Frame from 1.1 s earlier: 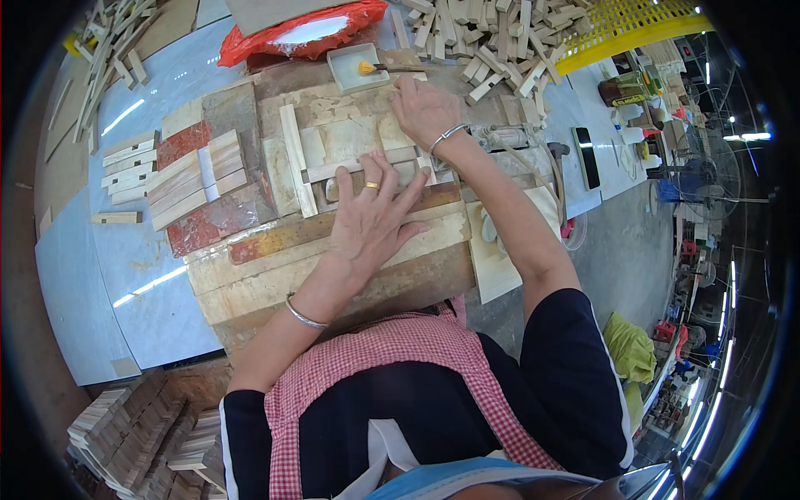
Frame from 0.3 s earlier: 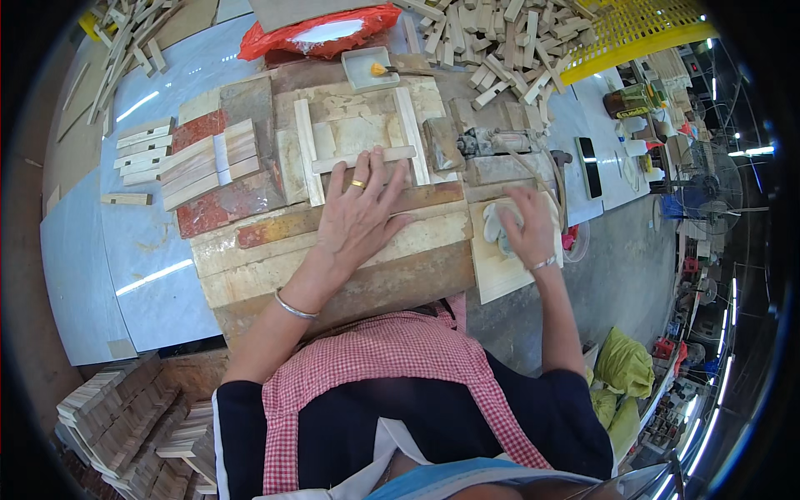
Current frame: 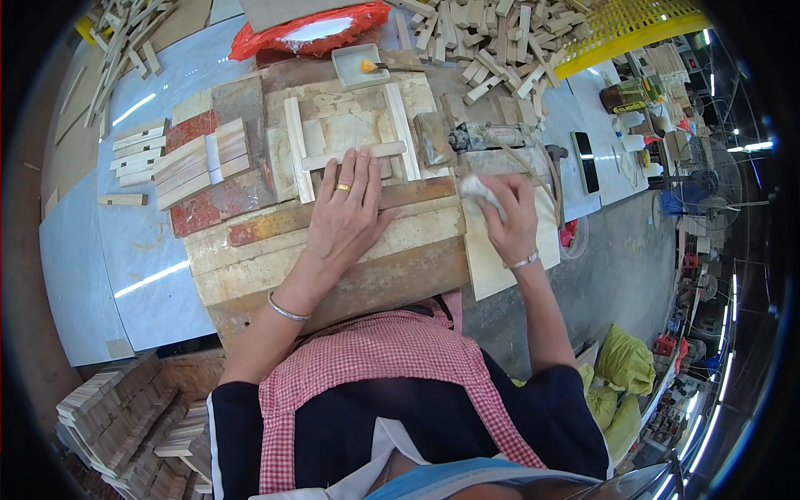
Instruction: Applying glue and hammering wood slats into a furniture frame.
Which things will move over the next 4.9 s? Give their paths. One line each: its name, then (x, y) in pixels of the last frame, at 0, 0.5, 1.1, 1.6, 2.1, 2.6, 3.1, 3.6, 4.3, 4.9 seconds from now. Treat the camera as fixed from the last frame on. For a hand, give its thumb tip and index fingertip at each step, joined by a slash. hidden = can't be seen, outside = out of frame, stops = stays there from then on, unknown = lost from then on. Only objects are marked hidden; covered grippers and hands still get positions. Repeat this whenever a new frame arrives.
H-shaped wooden frame: (354, 154) (350, 151) (349, 153) (367, 141) (350, 138) (349, 155) (359, 156) stops
white cloth rag: (479, 192) (307, 164) (496, 196) (492, 215) (488, 209) (408, 148) (303, 147) (495, 213) (502, 231) (502, 231)
claw hammer: (556, 161) (556, 161) (556, 161) (556, 161) (556, 161) (556, 161) (556, 161) (556, 161) (558, 164) (379, 137)
left hand: (388, 210)/(372, 157) (389, 212)/(375, 181) (371, 158)/(365, 145) (352, 159)/(367, 165) (362, 153)/(361, 132) (389, 210)/(365, 154) (392, 218)/(370, 184) (387, 212)/(367, 154) (390, 208)/(368, 155) (399, 213)/(374, 162)
right hand: (479, 199)/(481, 176) (328, 151)/(315, 139) (493, 197)/(494, 179) (480, 221)/(491, 196) (487, 214)/(490, 197) (415, 156)/(407, 141) (308, 163)/(299, 155) (505, 209)/(507, 195) (560, 185)/(568, 186) (403, 173)/(390, 135)

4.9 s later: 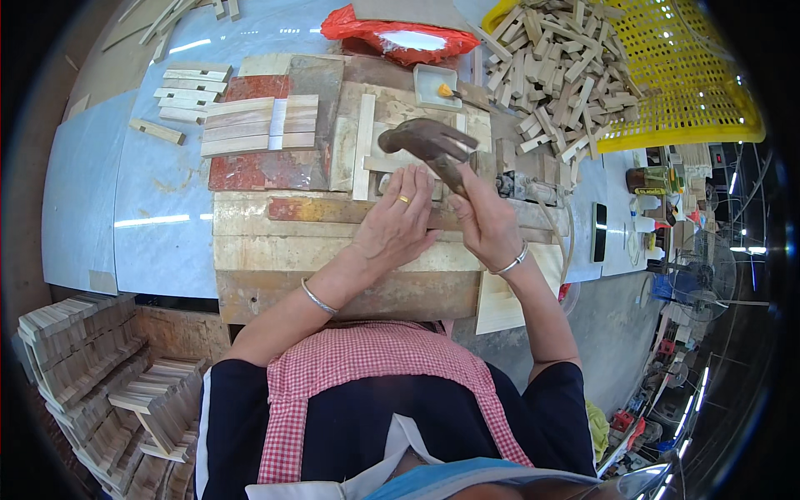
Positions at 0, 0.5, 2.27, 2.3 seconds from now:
H-shaped wooden frame: (410, 166) (413, 164) (143, 434) (143, 436)
claw hammer: (444, 160) (409, 161) hidden hidden
left hand: (431, 233)/(426, 180) (432, 234)/(422, 186) (148, 414)/(138, 415) (147, 417)/(138, 419)
right hand: (456, 200)/(457, 162) (439, 191)/(433, 158) (569, 186)/(572, 176) (572, 189)/(576, 178)

